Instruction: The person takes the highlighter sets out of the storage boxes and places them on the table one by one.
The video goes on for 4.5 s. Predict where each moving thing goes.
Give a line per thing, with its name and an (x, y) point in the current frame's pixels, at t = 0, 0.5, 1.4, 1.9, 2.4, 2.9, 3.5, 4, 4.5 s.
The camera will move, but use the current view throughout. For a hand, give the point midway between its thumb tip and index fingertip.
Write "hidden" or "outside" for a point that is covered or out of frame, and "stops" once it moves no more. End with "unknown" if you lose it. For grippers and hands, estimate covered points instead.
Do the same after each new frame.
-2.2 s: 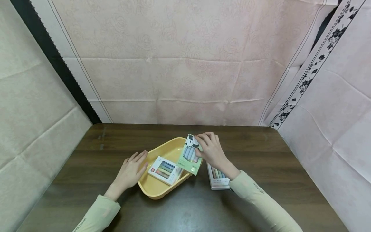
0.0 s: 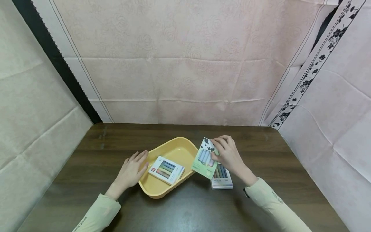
green panda highlighter box: (206, 158) (209, 158) (215, 158) (216, 160) (218, 162) (222, 165) (226, 167) (231, 168) (234, 170)
right hand: (210, 146) (214, 147) (220, 147) (221, 148) (222, 150) (225, 152) (228, 154) (232, 155) (236, 156)

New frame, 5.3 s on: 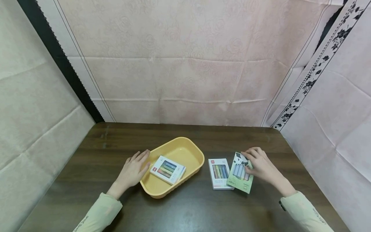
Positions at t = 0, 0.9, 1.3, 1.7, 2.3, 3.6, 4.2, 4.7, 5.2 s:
green panda highlighter box: (241, 173) (249, 174) (248, 174) (247, 173) (245, 172) (243, 172) stops
right hand: (243, 159) (247, 161) (247, 161) (245, 160) (242, 160) (238, 161) (236, 162) stops

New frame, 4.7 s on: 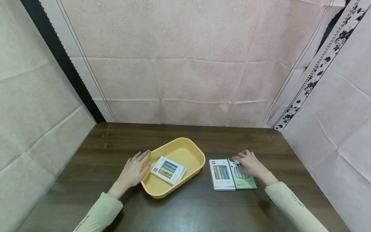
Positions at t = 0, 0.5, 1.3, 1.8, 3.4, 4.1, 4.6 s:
right hand: (235, 163) (234, 164) (234, 164) (234, 164) (232, 163) (229, 164) (226, 164)

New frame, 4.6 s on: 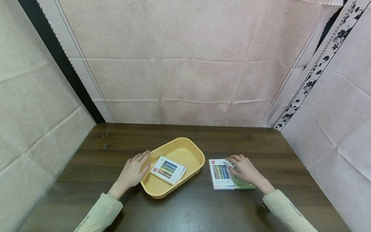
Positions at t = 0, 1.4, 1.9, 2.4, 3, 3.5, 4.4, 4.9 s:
right hand: (225, 164) (218, 165) (215, 166) (211, 166) (207, 167) (205, 167) (199, 164) (196, 163)

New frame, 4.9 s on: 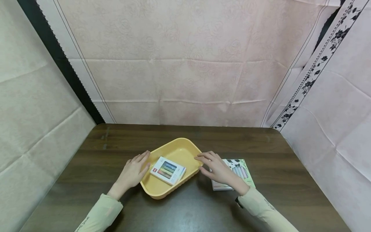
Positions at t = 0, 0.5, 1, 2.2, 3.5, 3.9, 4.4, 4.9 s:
right hand: (195, 163) (192, 163) (189, 164) (180, 169) (174, 173) stops

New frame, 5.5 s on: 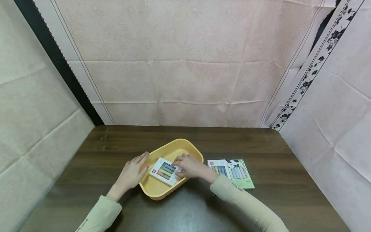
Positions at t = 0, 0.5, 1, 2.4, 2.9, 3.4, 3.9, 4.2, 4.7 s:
right hand: (172, 171) (173, 174) (173, 175) (170, 166) (172, 167) (172, 164) (174, 161) stops

